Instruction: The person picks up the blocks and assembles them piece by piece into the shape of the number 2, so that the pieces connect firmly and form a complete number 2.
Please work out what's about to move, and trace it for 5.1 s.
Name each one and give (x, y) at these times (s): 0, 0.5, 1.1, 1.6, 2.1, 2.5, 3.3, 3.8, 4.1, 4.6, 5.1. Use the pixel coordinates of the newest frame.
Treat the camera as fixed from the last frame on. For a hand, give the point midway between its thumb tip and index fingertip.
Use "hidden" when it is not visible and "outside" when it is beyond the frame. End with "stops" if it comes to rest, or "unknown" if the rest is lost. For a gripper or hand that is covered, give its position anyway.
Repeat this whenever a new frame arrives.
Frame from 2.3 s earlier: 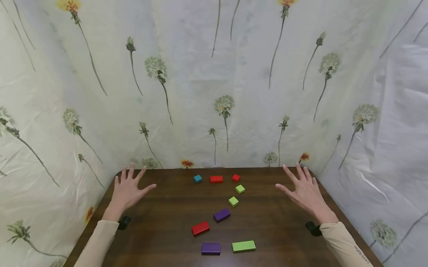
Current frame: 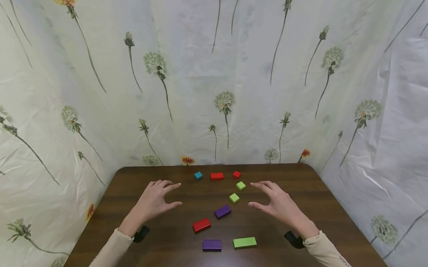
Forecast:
left hand: (191, 192) (205, 223) (211, 236) (212, 239) (211, 240) (212, 240) (212, 242) (210, 242) (207, 242) (204, 243) (204, 244)
right hand: (257, 193) (241, 216) (231, 236) (228, 240) (228, 240) (228, 241) (228, 241) (226, 242) (223, 242) stops

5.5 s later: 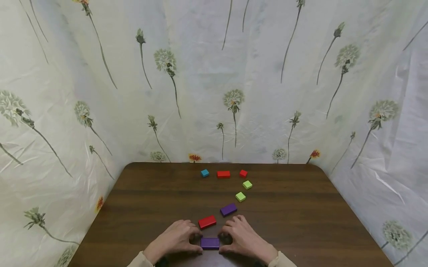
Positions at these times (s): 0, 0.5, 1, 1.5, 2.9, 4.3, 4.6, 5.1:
left hand: (211, 239) (215, 231) (223, 226) (229, 222) (253, 224) (251, 238) stops
right hand: (227, 239) (236, 230) (243, 223) (252, 218) (278, 220) (267, 234) (266, 235) (264, 236)

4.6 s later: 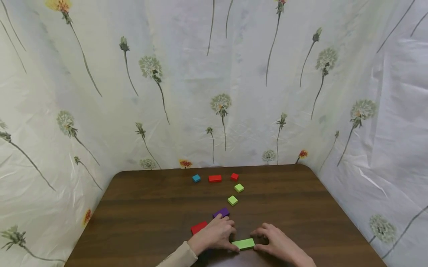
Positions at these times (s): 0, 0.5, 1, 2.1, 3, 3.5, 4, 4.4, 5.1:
long lime green block: (243, 244) (243, 244) (243, 244) (237, 243) (229, 244) (226, 244) (224, 245) stops
left hand: (243, 242) (244, 242) (242, 242) (235, 241) (227, 242) (224, 241) (221, 244) stops
right hand: (258, 237) (257, 239) (258, 240) (252, 241) (246, 241) (242, 241) stops

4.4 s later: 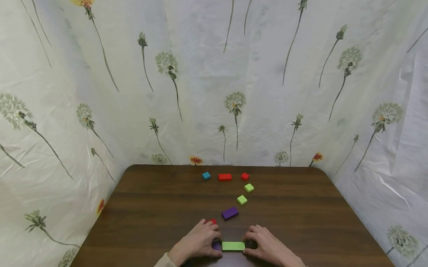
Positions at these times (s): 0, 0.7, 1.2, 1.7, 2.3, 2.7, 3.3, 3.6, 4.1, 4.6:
left hand: (229, 245) (229, 246) (230, 245) (228, 246) (228, 247) (231, 247) (233, 246) (233, 246) (232, 242) (226, 235)
right hand: (250, 244) (248, 243) (248, 245) (249, 245) (249, 245) (248, 245) (247, 245) (247, 244) (247, 238) (247, 229)

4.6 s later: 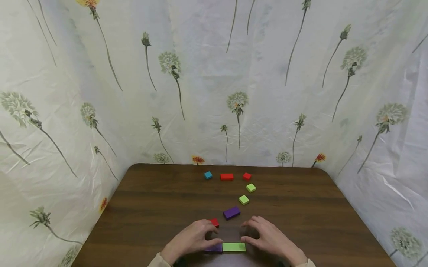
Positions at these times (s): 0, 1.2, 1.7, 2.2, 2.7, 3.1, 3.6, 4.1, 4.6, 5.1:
red rectangular block: (215, 222) (215, 222) (215, 222) (215, 222) (210, 225) (212, 227) (211, 229) stops
left hand: (228, 235) (210, 220) (208, 218) (210, 221) (212, 223) (213, 225) (213, 228) stops
right hand: (248, 229) (241, 215) (233, 214) (227, 217) (226, 220) (226, 221) (225, 222) stops

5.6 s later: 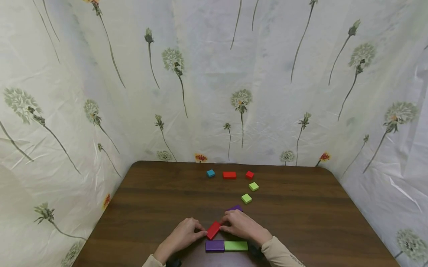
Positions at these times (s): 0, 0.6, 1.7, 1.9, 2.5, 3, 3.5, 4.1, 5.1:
left hand: (216, 230) (215, 229) (215, 220) (215, 217) (219, 210) (223, 205) (228, 201) (237, 200) (239, 208)
right hand: (228, 224) (228, 225) (241, 214) (244, 211) (251, 204) (257, 201) (257, 200) (254, 200) (246, 205)

